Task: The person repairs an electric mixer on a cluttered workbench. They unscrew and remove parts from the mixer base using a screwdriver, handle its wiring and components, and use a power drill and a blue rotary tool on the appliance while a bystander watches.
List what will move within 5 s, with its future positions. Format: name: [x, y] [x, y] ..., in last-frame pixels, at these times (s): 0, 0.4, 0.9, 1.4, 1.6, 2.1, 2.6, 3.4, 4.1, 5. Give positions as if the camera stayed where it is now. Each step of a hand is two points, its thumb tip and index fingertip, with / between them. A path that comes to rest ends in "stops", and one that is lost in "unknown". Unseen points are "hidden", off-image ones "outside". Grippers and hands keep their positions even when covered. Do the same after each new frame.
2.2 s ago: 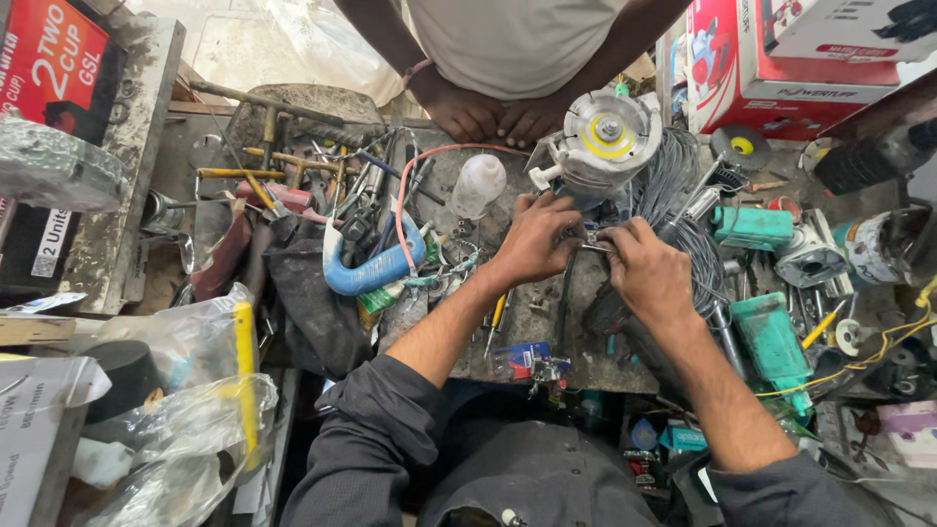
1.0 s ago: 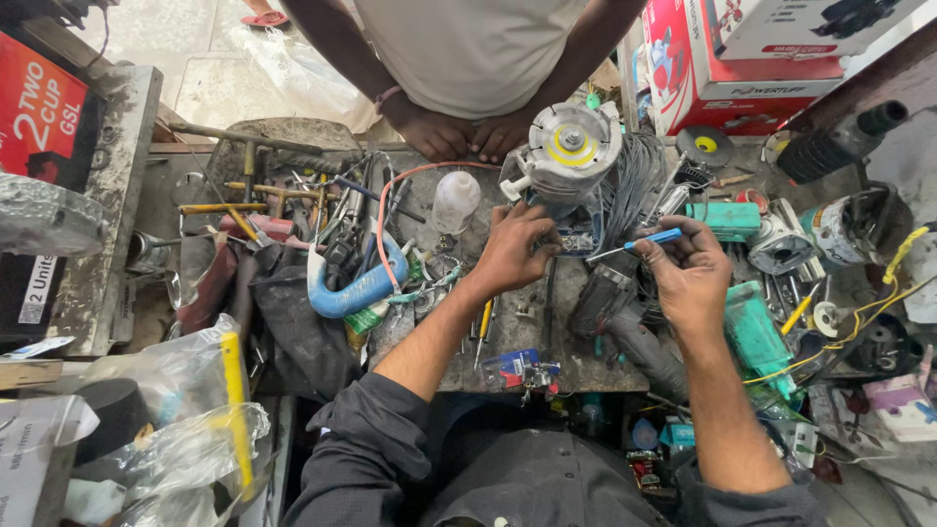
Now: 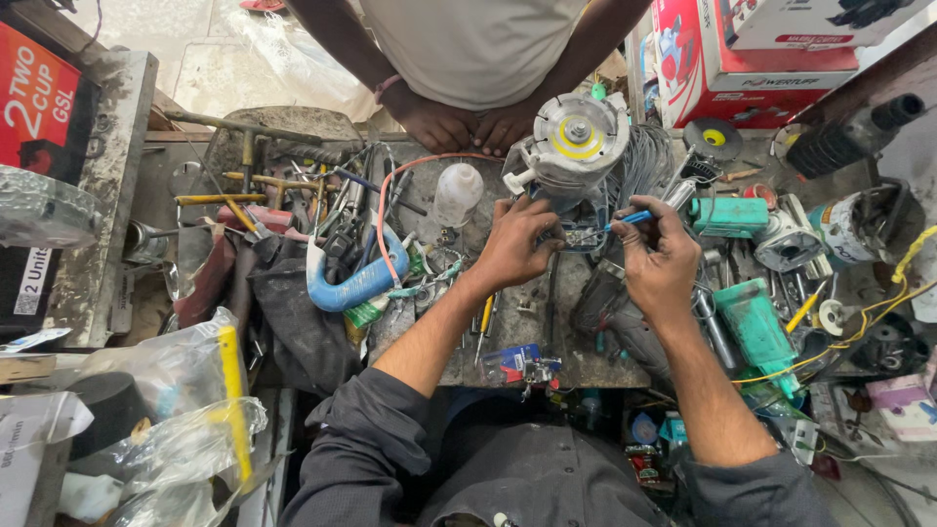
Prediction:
blue-handled screwdriver: [624, 221] [624, 220] [608, 223] [598, 230] [602, 227] [594, 227] hidden hidden [643, 242] hidden
gray and blue electric machine with yellow-ringed disc: [574, 165] [574, 164] [571, 167] [567, 170] [568, 169] [568, 168] [570, 169] [575, 168] [608, 171] [680, 161]
left hand: [556, 248]/[555, 240] [557, 248]/[555, 239] [556, 252]/[553, 242] [553, 254]/[549, 245] [555, 253]/[550, 242] [553, 253]/[550, 242] [553, 254]/[552, 244] [557, 251]/[556, 243] [587, 256]/[588, 245] [664, 254]/[661, 242]
right hand: [622, 222]/[633, 201] [618, 220]/[634, 195] [591, 227]/[611, 205] [594, 232]/[604, 206] [595, 231]/[608, 202] [583, 232]/[594, 196] [591, 226]/[591, 200] [592, 235]/[599, 208] [656, 246]/[641, 222] [757, 253]/[752, 216]

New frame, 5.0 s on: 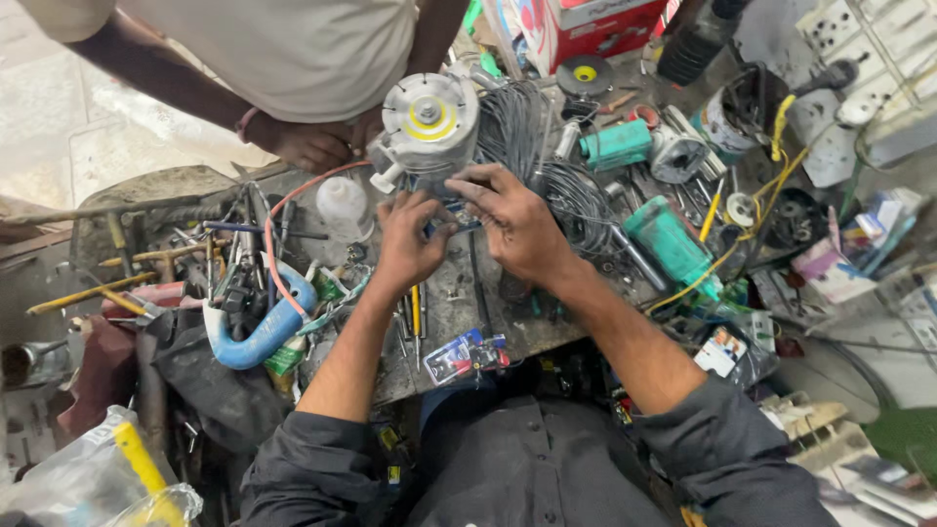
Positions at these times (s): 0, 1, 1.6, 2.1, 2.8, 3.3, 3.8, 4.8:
gray and blue electric machine with yellow-ringed disc: [432, 149] [404, 147] [392, 144] [386, 130] [384, 129] [383, 128] [385, 127] [377, 125]
left hand: [452, 232]/[446, 222] [427, 230]/[416, 219] [414, 231]/[407, 221] [408, 221]/[402, 211] [403, 219]/[397, 209] [404, 216]/[397, 208] [406, 216]/[397, 205] [395, 214]/[389, 203]
right hand: [483, 215]/[454, 189] [434, 207]/[419, 189] [417, 203]/[394, 183] [426, 197]/[398, 174] [427, 185]/[399, 169] [426, 185]/[401, 170] [418, 195]/[399, 182] [418, 191]/[401, 174]

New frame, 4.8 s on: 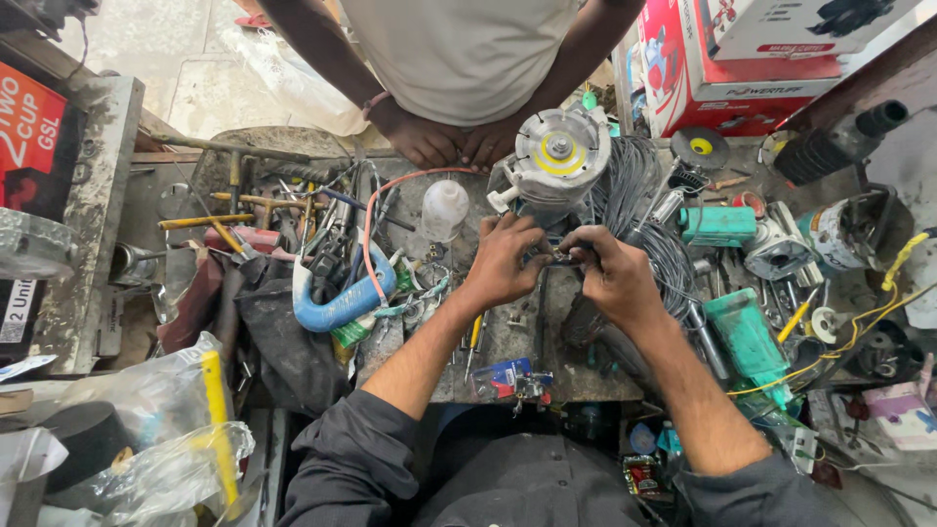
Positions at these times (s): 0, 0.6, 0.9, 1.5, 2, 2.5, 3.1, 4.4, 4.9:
blue-handled screwdriver: hidden [573, 250] [570, 242] [567, 242] [568, 245] [563, 245] hidden [625, 339] [524, 324]
gray and blue electric machine with yellow-ringed disc: [556, 179] [548, 188] [547, 182] [541, 181] [543, 178] [540, 181] [542, 181] [561, 249] [556, 244]
left hand: [544, 264]/[542, 252] [537, 273]/[533, 262] [532, 266]/[530, 255] [525, 264]/[525, 252] [528, 261]/[525, 251] [524, 264]/[524, 252] [528, 263]/[525, 250] [522, 320]/[525, 288] [494, 294]/[491, 283]
right hand: [581, 253]/[576, 235] [569, 262]/[570, 242] [566, 250]/[569, 230] [563, 254]/[563, 232] [566, 248]/[573, 228] [556, 249]/[563, 228] [561, 251]/[562, 230] [616, 354]/[631, 336] [541, 356]/[558, 341]

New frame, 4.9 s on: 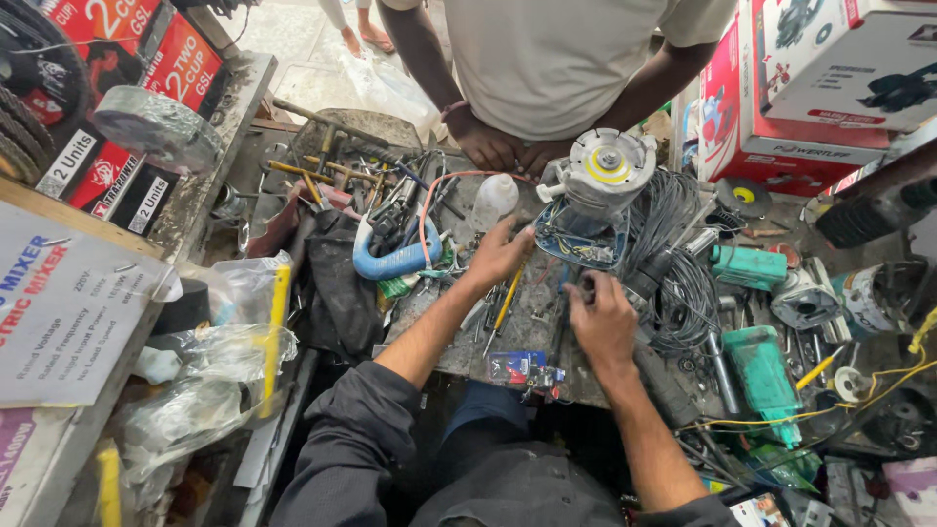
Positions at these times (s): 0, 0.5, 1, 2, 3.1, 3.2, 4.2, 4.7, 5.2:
gray and blue electric machine with yellow-ringed disc: [600, 193] [594, 195] [592, 193] [591, 181] [572, 180] [574, 180] [586, 186] [588, 191] [603, 199]
left hand: [535, 228]/[534, 225] [543, 219]/[556, 223] [545, 225]/[551, 211] [551, 229]/[553, 213] [548, 233]/[552, 218] [554, 240]/[557, 223] [552, 271]/[572, 248] [551, 268]/[576, 255] [557, 270]/[585, 258]
right hand: [568, 289]/[587, 279] [550, 244]/[542, 229] [562, 245]/[554, 233] [557, 243]/[562, 223] [569, 262]/[563, 236] [577, 263]/[570, 238] [603, 268]/[595, 245] [594, 272]/[589, 251] [594, 358]/[616, 351]

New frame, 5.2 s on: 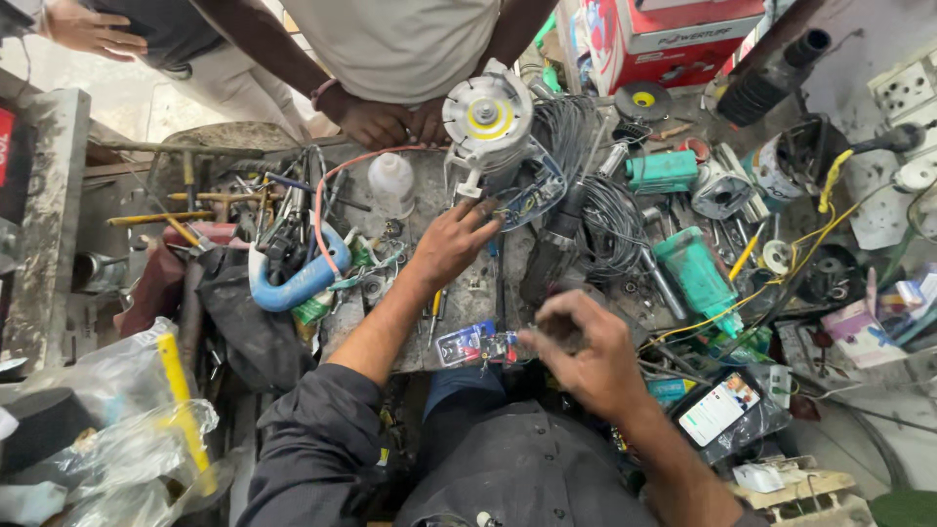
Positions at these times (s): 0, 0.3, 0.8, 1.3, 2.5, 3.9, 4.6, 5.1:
gray and blue electric machine with yellow-ringed disc: [498, 146] [490, 153] [463, 176] [421, 200] [445, 155] [413, 149] stops
left hand: [475, 239]/[499, 218] [473, 246]/[496, 225] [446, 268]/[465, 247] [412, 287]/[426, 273] [429, 244]/[441, 225] [406, 232]/[410, 225] stops
right hand: [525, 339]/[547, 323] outside/[625, 526] outside outside [418, 259]/[423, 246] [425, 230]/[426, 217] [426, 229]/[437, 218] [417, 229]/[428, 220]

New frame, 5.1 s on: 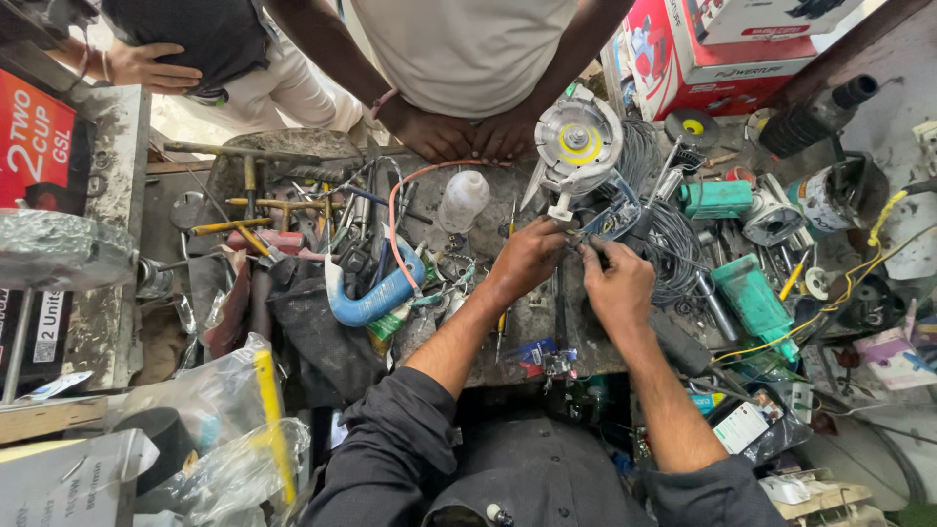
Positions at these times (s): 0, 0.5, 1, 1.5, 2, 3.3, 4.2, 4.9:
left hand: [562, 255]/[567, 245] [557, 254]/[570, 240] [562, 260]/[575, 247] [564, 258]/[580, 244] [562, 254]/[580, 241] [558, 252]/[569, 242] [562, 256]/[592, 241] [559, 252]/[587, 238]
right hand: [585, 248]/[593, 238] [589, 248]/[593, 241] [616, 240]/[606, 244] [600, 250]/[605, 246] [596, 253]/[601, 235] [590, 243]/[588, 254] [634, 245]/[628, 230] [597, 231]/[599, 222]

